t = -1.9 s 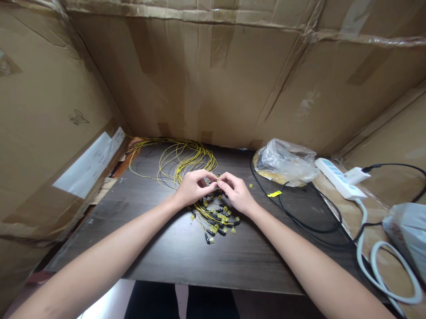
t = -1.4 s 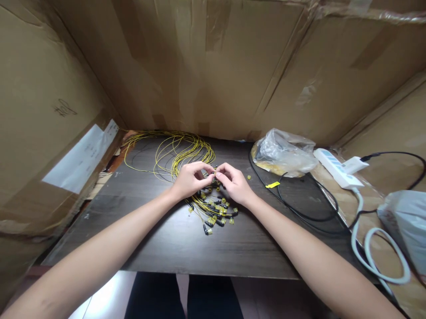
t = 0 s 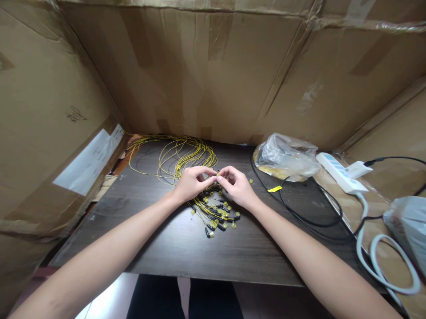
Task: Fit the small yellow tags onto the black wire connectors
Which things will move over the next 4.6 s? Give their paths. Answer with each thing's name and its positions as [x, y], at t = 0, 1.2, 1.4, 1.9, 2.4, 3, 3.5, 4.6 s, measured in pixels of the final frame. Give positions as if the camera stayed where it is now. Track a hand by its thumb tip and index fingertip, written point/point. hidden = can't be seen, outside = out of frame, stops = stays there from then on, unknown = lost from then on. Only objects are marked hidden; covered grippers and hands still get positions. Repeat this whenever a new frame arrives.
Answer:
right hand: [216, 177]/[219, 178] [219, 174]/[220, 182] [218, 175]/[221, 185] [219, 173]/[221, 187] [218, 174]/[220, 187] [218, 176]/[220, 183] stops

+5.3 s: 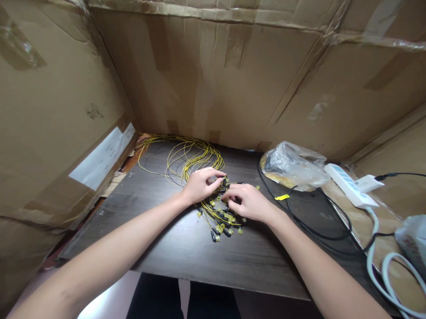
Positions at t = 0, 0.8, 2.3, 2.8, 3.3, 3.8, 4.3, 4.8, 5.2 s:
right hand: [231, 202]/[223, 205] [230, 177]/[227, 176] [226, 180]/[227, 178] [227, 179]/[225, 181] [225, 180]/[223, 180] [226, 179]/[224, 185] [227, 179]/[228, 190] [228, 179]/[228, 189] [227, 179]/[227, 186]

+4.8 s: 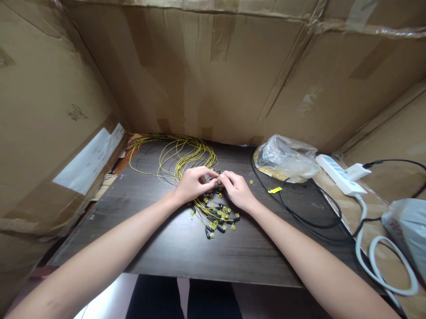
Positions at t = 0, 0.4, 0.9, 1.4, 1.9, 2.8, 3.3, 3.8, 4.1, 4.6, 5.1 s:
left hand: [215, 180]/[217, 179] [215, 180]/[217, 178] [215, 180]/[217, 179] [215, 180]/[217, 178] [213, 179]/[217, 165] [212, 178]/[216, 168] [213, 182]/[214, 179] [214, 186]/[217, 180] [213, 185]/[217, 180] [211, 174]/[208, 175] [210, 173]/[207, 176]
right hand: [219, 175]/[220, 185] [219, 176]/[219, 182] [219, 177]/[219, 182] [219, 176]/[220, 185] [217, 179]/[212, 174] [218, 180]/[212, 177] [228, 171]/[225, 170] [228, 169]/[226, 166] [230, 171]/[227, 169] [240, 169]/[235, 168] [235, 170]/[231, 170]

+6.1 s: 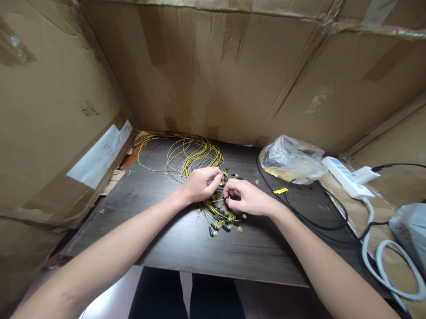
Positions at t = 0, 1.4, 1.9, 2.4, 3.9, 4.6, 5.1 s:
small yellow tag: hidden [252, 179] [229, 172] [229, 171] [225, 173] stops
right hand: [231, 201]/[228, 201] [254, 176]/[251, 175] [233, 173]/[228, 173] [230, 173]/[228, 172] [227, 176]/[225, 175] [226, 178]/[224, 176] [224, 177]/[224, 180]

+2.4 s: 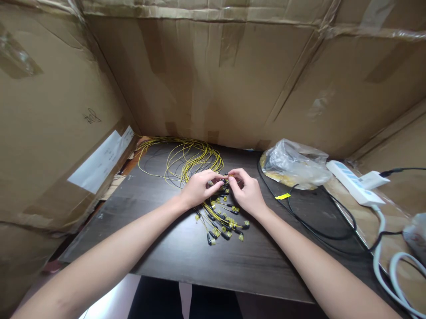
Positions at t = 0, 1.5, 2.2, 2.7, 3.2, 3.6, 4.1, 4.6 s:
right hand: [230, 177]/[228, 177] [226, 181]/[224, 180] [225, 183]/[223, 181] [223, 182]/[224, 184] [225, 181]/[226, 192] [225, 182]/[225, 185] stops

